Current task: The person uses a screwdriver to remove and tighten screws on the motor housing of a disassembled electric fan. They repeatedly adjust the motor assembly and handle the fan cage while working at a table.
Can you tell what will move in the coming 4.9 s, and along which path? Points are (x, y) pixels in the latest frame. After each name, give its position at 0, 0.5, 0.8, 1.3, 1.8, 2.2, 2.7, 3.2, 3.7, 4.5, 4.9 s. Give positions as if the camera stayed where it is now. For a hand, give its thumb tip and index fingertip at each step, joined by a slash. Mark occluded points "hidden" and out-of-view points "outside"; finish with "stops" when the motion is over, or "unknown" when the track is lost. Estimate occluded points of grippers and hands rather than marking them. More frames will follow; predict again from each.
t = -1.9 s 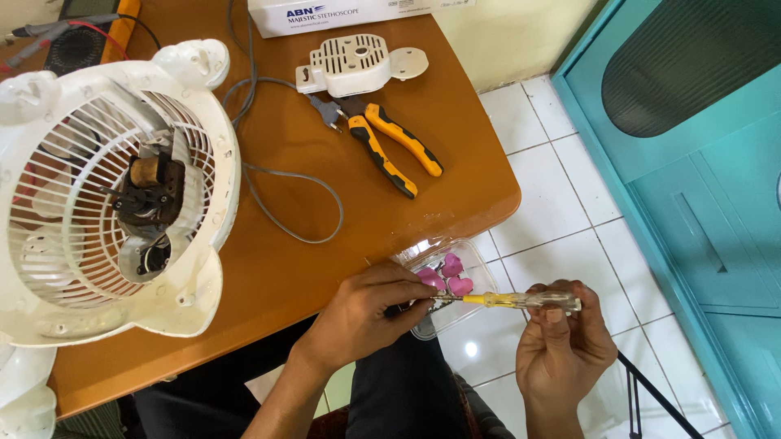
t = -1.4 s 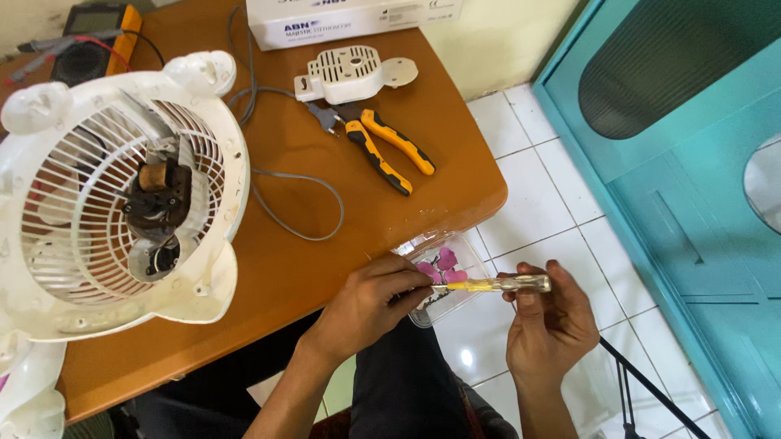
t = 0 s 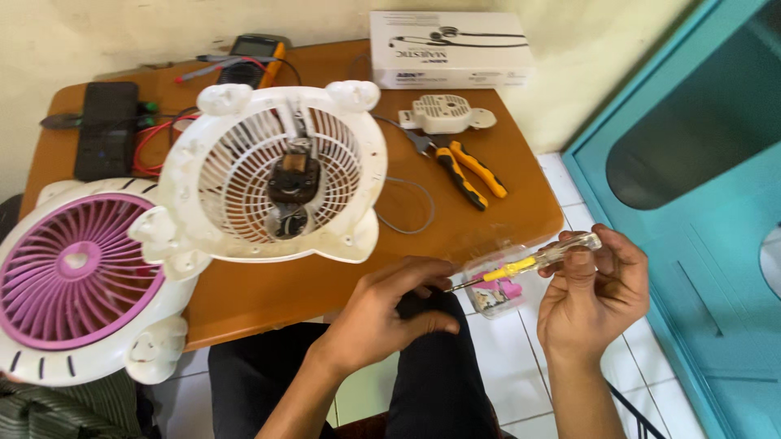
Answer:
clear and yellow screwdriver: (527, 263) (399, 158) (348, 138) (339, 144) (340, 164) (334, 168) (326, 172) (326, 172) (325, 176) stops
white fan cage with motor: (275, 174) (275, 174) (287, 170) (296, 179) (297, 179) (301, 180) (301, 178) (297, 176) stops
left hand: (456, 328)/(451, 268) (253, 203)/(258, 188) (288, 221)/(281, 206) (302, 224)/(290, 213) (299, 222)/(290, 211) (301, 218)/(291, 218) (297, 217)/(290, 220) (289, 215)/(290, 218) (288, 218)/(286, 224) (282, 221)/(280, 220) (286, 226)/(286, 216)
right hand: (582, 249)/(596, 237) (442, 123)/(454, 107) (377, 104)/(392, 87) (362, 114)/(378, 100) (357, 148)/(376, 125) (353, 154)/(368, 130) (346, 165)/(355, 140) (347, 167)/(355, 142) (345, 172)/(354, 144) (343, 177)/(348, 152) (344, 176)/(350, 151)

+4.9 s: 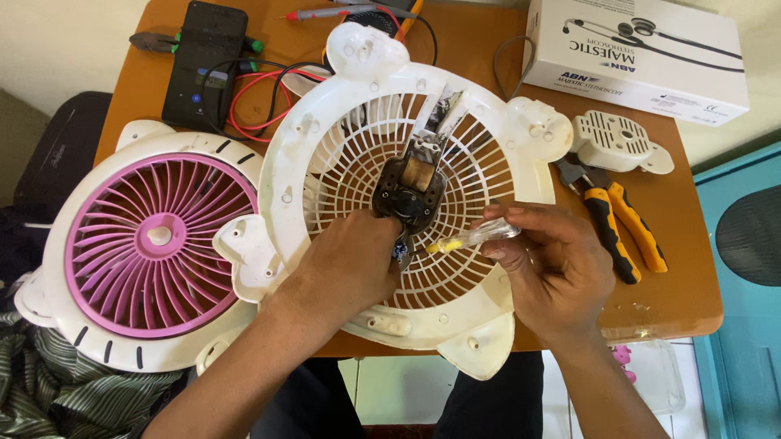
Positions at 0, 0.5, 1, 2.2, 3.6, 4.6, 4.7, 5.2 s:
clear and yellow screwdriver: (461, 241) (458, 247) (456, 248) (450, 248) (444, 219) (427, 193) (427, 196) (434, 200)
white fan cage with motor: (408, 204) (404, 204) (402, 204) (399, 201) (400, 195) (401, 182) (402, 186) (398, 190)
left hand: (385, 267)/(385, 252) (394, 254)/(378, 254) (384, 248)/(382, 239) (389, 249)/(376, 237) (370, 223)/(370, 216) (358, 243)/(371, 222) (362, 245)/(365, 226) (364, 260)/(357, 234)
right hand: (495, 244)/(517, 216) (490, 247)/(508, 220) (485, 250)/(509, 223) (483, 247)/(504, 220) (479, 207)/(490, 171) (463, 172)/(468, 138) (463, 179)/(468, 144) (469, 184)/(478, 147)

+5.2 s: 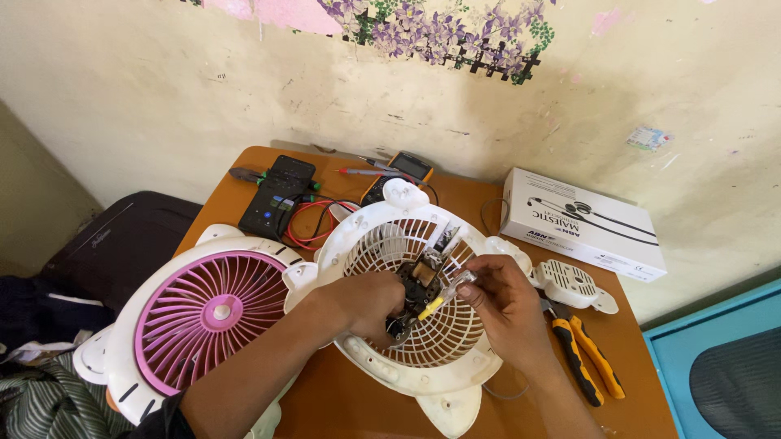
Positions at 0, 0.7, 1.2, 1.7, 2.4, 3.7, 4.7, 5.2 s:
clear and yellow screwdriver: (441, 300) (437, 298) (440, 295) (437, 299) (435, 300) (416, 310) hidden hidden
left hand: (383, 346)/(378, 325) (385, 345)/(376, 325) (388, 346)/(380, 323) (387, 344)/(377, 324) (387, 344)/(381, 322) (396, 343)/(382, 324) (403, 335)/(408, 306) (400, 332)/(406, 312)
right hand: (464, 291)/(470, 267) (461, 289)/(467, 266) (464, 286)/(472, 265) (461, 293)/(466, 271) (457, 294)/(461, 274) (406, 306)/(413, 288) (404, 308)/(413, 299) (417, 305)/(425, 294)

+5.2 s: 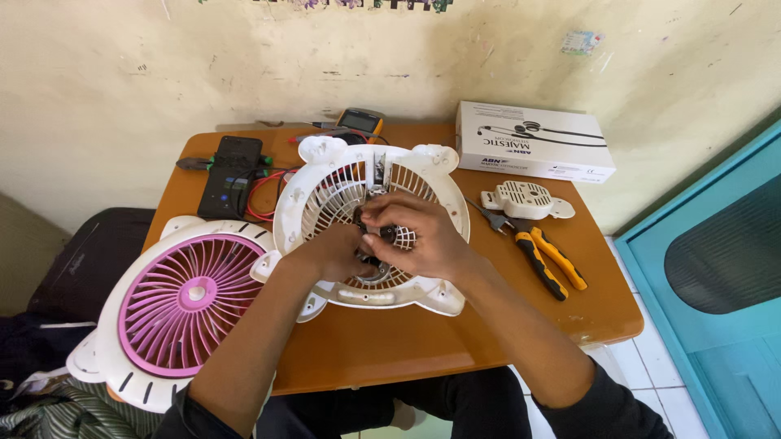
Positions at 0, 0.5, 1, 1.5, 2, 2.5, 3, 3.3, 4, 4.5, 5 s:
clear and yellow screwdriver: hidden hidden (384, 252) (384, 246) (384, 240) (384, 235) (381, 239) (379, 241) (374, 247) stops
left hand: (370, 276)/(374, 258) (375, 276)/(372, 252) (369, 272)/(369, 255) (370, 274)/(371, 249) (373, 272)/(376, 249) (372, 272)/(375, 249) (372, 269)/(370, 244) (370, 273)/(372, 251) (372, 271)/(369, 241) (319, 226)/(294, 180) (301, 256)/(228, 226)
right hand: (370, 242)/(375, 230) (362, 243)/(363, 230) (376, 245)/(381, 234) (368, 240)/(375, 229) (374, 241)/(370, 225) (380, 226)/(388, 210) (356, 236)/(367, 228) (366, 231)/(374, 218) (369, 232)/(374, 218) (386, 227)/(391, 231) (393, 233)/(398, 234)

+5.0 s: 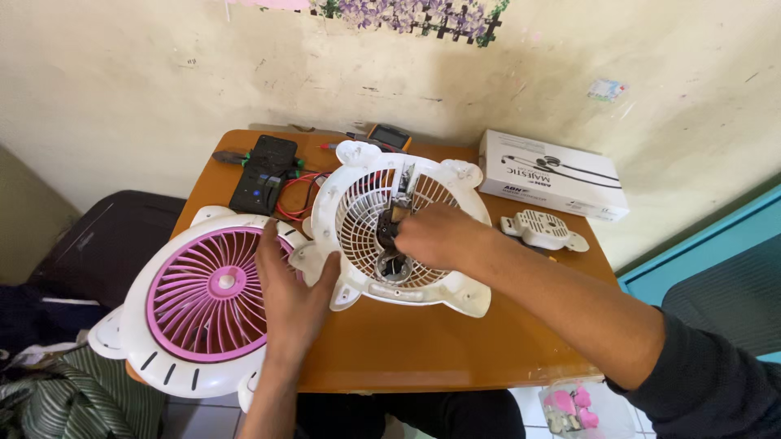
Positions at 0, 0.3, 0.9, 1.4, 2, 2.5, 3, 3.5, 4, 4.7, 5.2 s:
clear and yellow screwdriver: (396, 257) (398, 258) (408, 248) (425, 260) (421, 246) (411, 249) stops
white fan cage with motor: (398, 227) (390, 227) (412, 207) (427, 212) (434, 223) (426, 238) (418, 221) (430, 217) (426, 213) stops
left hand: (335, 259)/(270, 222) (374, 289)/(333, 261) (387, 275)/(380, 257) (384, 266)/(368, 231) (383, 207)/(392, 170) (359, 274)/(365, 205) (387, 296)/(371, 235) (387, 294)/(369, 231) (388, 297)/(355, 231) (393, 305)/(379, 243) (395, 304)/(382, 245)
right hand: (420, 247)/(424, 248) (420, 247)/(422, 249) (425, 261)/(424, 251) (430, 271)/(433, 248) (430, 260)/(433, 247) (417, 253)/(409, 242) (408, 256)/(418, 249) (426, 273)/(421, 260) (410, 249)/(425, 248) (411, 251)/(419, 251) (411, 260)/(423, 270)

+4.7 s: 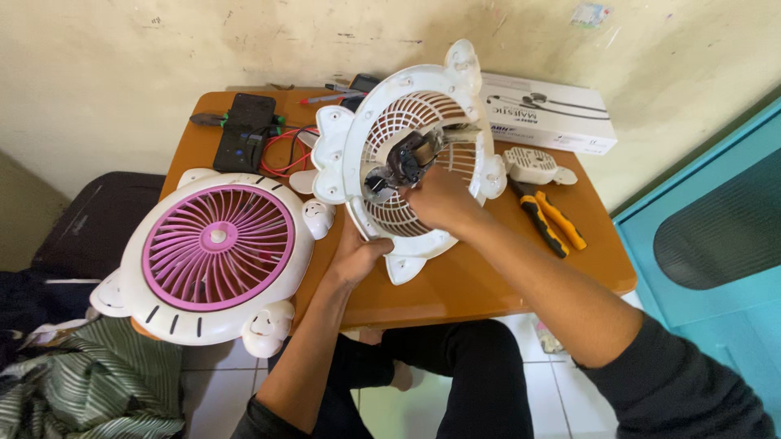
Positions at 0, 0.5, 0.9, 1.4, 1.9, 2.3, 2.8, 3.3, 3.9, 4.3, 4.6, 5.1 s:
clear and yellow screwdriver: (400, 190) (398, 190) (401, 191) (404, 188) (400, 189) (398, 189) (398, 195) (386, 184) (378, 186) stops
right hand: (402, 191)/(411, 191) (403, 201)/(415, 210) (417, 214)/(414, 194) (400, 194)/(416, 196) (401, 189)/(411, 193) (418, 205)/(412, 194) (399, 200)/(407, 195) (393, 196)/(395, 192) (394, 202)/(391, 188) (380, 194)/(388, 177) (373, 187)/(370, 176) (378, 202)/(390, 173)

